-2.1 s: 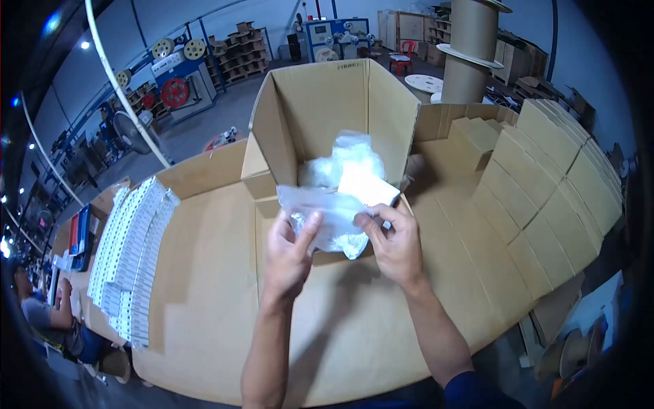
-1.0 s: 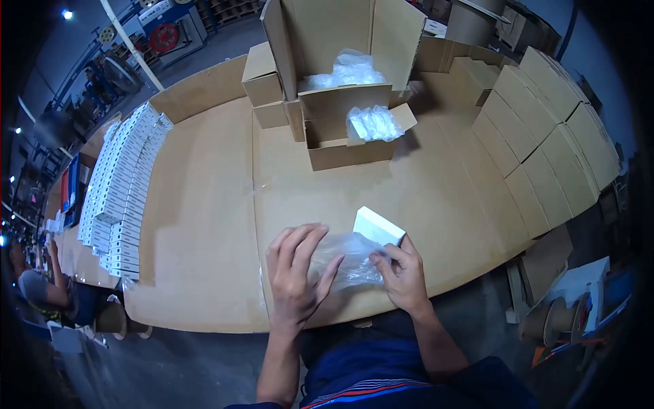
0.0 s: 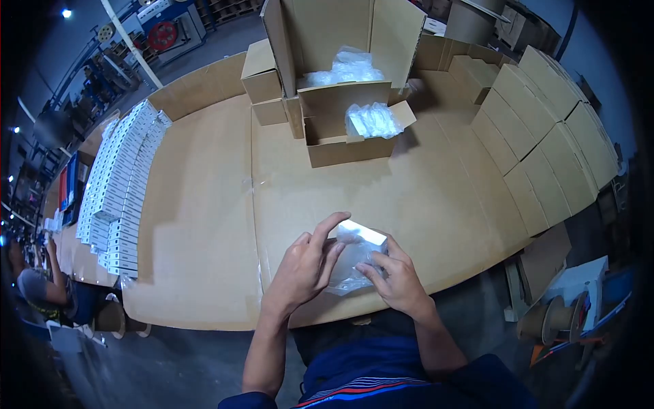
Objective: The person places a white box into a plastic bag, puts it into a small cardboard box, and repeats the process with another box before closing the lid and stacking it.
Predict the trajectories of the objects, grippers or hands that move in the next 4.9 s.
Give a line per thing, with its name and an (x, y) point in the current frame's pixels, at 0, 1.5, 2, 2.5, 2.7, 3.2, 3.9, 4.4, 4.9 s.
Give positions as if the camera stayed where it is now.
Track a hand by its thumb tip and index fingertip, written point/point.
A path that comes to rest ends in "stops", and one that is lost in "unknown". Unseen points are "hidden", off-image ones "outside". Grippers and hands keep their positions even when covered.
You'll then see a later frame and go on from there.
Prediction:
small white box: (361, 239) (367, 211) (341, 224) (317, 217) (323, 217) (330, 224) (343, 235) stops
clear plastic bag: (348, 266) (345, 264) (349, 258) (345, 254) (339, 253) (337, 251) (343, 246) (341, 242) (343, 228)
left hand: (340, 246)/(338, 214) (353, 269)/(342, 252) (351, 264)/(340, 243) (349, 261)/(335, 240) (342, 256)/(332, 234) (305, 239)/(321, 227) (307, 231)/(316, 210) (308, 231)/(313, 207) (304, 226)/(317, 205)
right hand: (359, 269)/(365, 261) (381, 221)/(397, 184) (376, 232)/(357, 233) (353, 207)/(322, 207) (355, 205)/(327, 206) (361, 232)/(359, 220) (371, 232)/(367, 225) (372, 234)/(370, 230) (371, 226)/(368, 221)

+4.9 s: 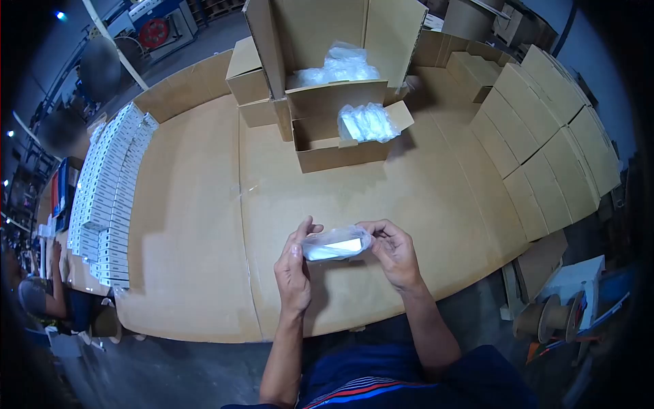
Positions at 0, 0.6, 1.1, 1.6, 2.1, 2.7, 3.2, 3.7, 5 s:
small white box: (334, 247) (343, 241) (336, 244) (338, 252) (339, 245) (339, 109) (341, 125) (341, 130) hidden
clear plastic bag: (335, 243) (343, 237) (334, 243) (338, 249) (340, 247) (339, 109) (341, 125) (341, 130) hidden
left hand: (293, 244)/(307, 218) (332, 249)/(328, 224) (310, 236)/(325, 238) (299, 237)/(306, 227) (339, 249)/(337, 236) (309, 175)/(292, 142) (307, 178)/(288, 145) (310, 180)/(289, 146) (91, 237)/(77, 226)
right hand: (366, 240)/(362, 234) (358, 251)/(360, 221) (390, 228)/(385, 222) (353, 258)/(349, 238) (364, 255)/(360, 241) (348, 124)/(351, 114) (343, 132)/(346, 123) (353, 145)/(351, 140) (98, 213)/(84, 210)

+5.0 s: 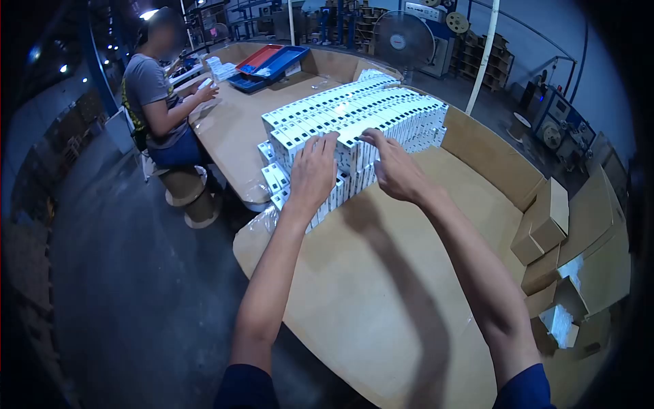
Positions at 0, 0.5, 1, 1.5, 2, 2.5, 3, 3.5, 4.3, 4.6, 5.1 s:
small white box: (337, 153) (338, 163) (390, 199) (556, 330) (613, 284) (609, 281) (613, 285) (578, 356) (519, 403) (525, 405) outside
clear plastic bag: hidden hidden hidden hidden (581, 264) (575, 258) (609, 264) (557, 370) outside outside (494, 406)
left hand: (335, 162)/(337, 135) (326, 163)/(335, 152) (370, 225)/(381, 209) (546, 346)/(553, 338) (580, 254)/(578, 254) (571, 250)/(573, 248) (602, 275)/(603, 261) (566, 360)/(565, 355) outside (504, 407)/(503, 399) (495, 390)/(497, 390)
right hand: (383, 165)/(367, 136) (374, 159)/(363, 132) (426, 215)/(432, 178) (548, 339)/(547, 327) (607, 295)/(607, 286) (602, 290)/(605, 277) (608, 282)/(607, 278) (561, 371)/(563, 369) outside outside outside

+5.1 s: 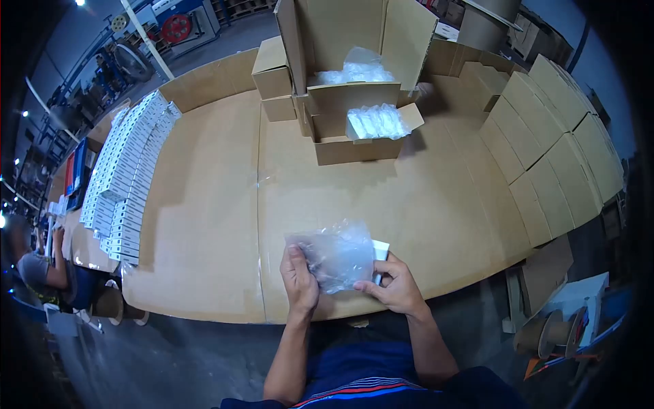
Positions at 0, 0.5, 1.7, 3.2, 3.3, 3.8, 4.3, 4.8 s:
small white box: (377, 257) (387, 227) (351, 214) (334, 227) (336, 228) (342, 240) stops
clear plastic bag: (332, 257) (335, 258) (343, 263) (339, 255) (339, 251) (342, 240) (344, 243) (338, 239)
left hand: (292, 246)/(311, 241) (347, 272)/(332, 254) (353, 272)/(338, 253) (300, 240)/(317, 227) (301, 241)/(316, 226) (302, 237)/(308, 214) (322, 239)/(333, 237) (308, 230)/(321, 236)
right hand: (355, 284)/(357, 274) (379, 250)/(380, 240) (357, 247)/(360, 227) (364, 236)/(364, 230) (367, 234)/(367, 229) (349, 250)/(355, 217) (362, 242)/(357, 239) (351, 253)/(347, 233)

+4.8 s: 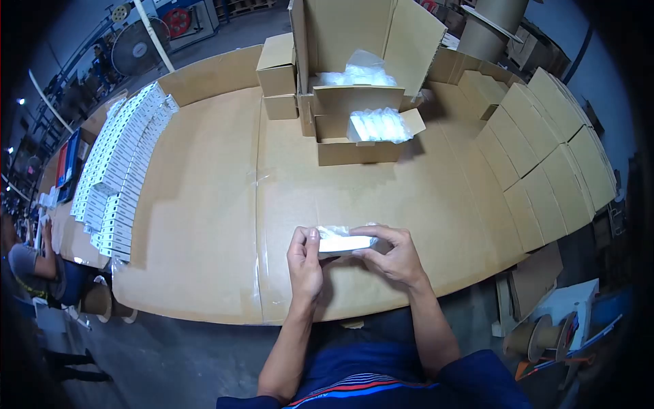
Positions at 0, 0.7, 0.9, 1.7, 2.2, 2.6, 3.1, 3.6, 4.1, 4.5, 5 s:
small white box: (344, 243) (349, 241) (344, 239) (349, 112) (349, 126) stops
clear plastic bag: (342, 240) (351, 241) (344, 241) (349, 112) (349, 126) stops
small white box: hidden hidden hidden hidden hidden (104, 188) (104, 188) (105, 185) (108, 196) (155, 181) (333, 118)
left hand: (312, 231)/(324, 237) (340, 249)/(338, 236) (340, 245)/(339, 235) (326, 174)/(317, 139) (325, 174)/(315, 139) (306, 182)/(290, 147) (106, 200)/(91, 186) (101, 196)/(95, 182) (103, 212)/(96, 204) (158, 205)/(147, 202) (306, 92)/(300, 98)
right hand: (355, 254)/(352, 234) (364, 246)/(367, 226) (370, 249)/(369, 233) (358, 130)/(359, 119) (357, 134)/(361, 133) (348, 142)/(361, 126) (138, 188)/(130, 181) (119, 172)/(103, 173) (120, 176)/(104, 169) (152, 183)/(150, 169) (338, 114)/(329, 109)

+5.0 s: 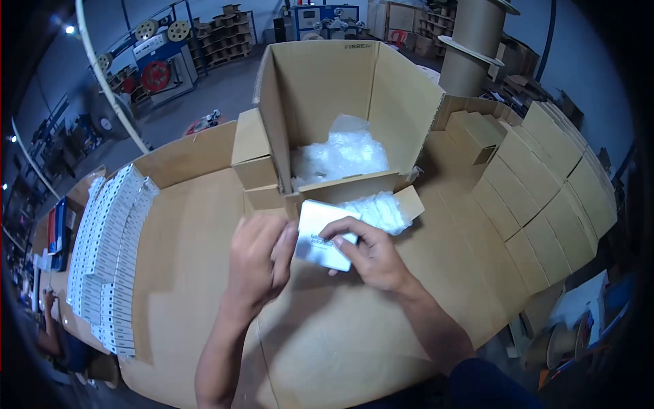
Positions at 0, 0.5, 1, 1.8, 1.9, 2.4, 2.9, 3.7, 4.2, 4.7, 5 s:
small white box: (326, 235) (390, 127) (388, 133) (407, 151) (412, 189) (407, 318) (398, 342) (400, 349) (401, 346) (403, 342) (411, 334)
clear plastic bag: (349, 140) (349, 140) (351, 138) (366, 151) (370, 198) (379, 366) (374, 390) (377, 390) (372, 377) (357, 362) (355, 367)
left hand: (292, 229)/(286, 234) (338, 142)/(340, 137) (344, 141)/(339, 140) (360, 179)/(334, 153) (353, 228)/(343, 211) (338, 357)/(349, 366) (361, 387)/(363, 386) (367, 369)/(358, 366) (363, 362)/(373, 334) (380, 386)/(356, 355) (370, 382)/(349, 360)
right hand: (332, 239)/(321, 234) (389, 126)/(377, 126) (390, 125)/(376, 127) (386, 169)/(389, 176) (397, 214)/(394, 218) (405, 354)/(395, 347) (396, 371)/(389, 371) (388, 384)/(394, 376) (388, 379)/(394, 373) (382, 374)/(392, 369) (408, 361)/(404, 352)

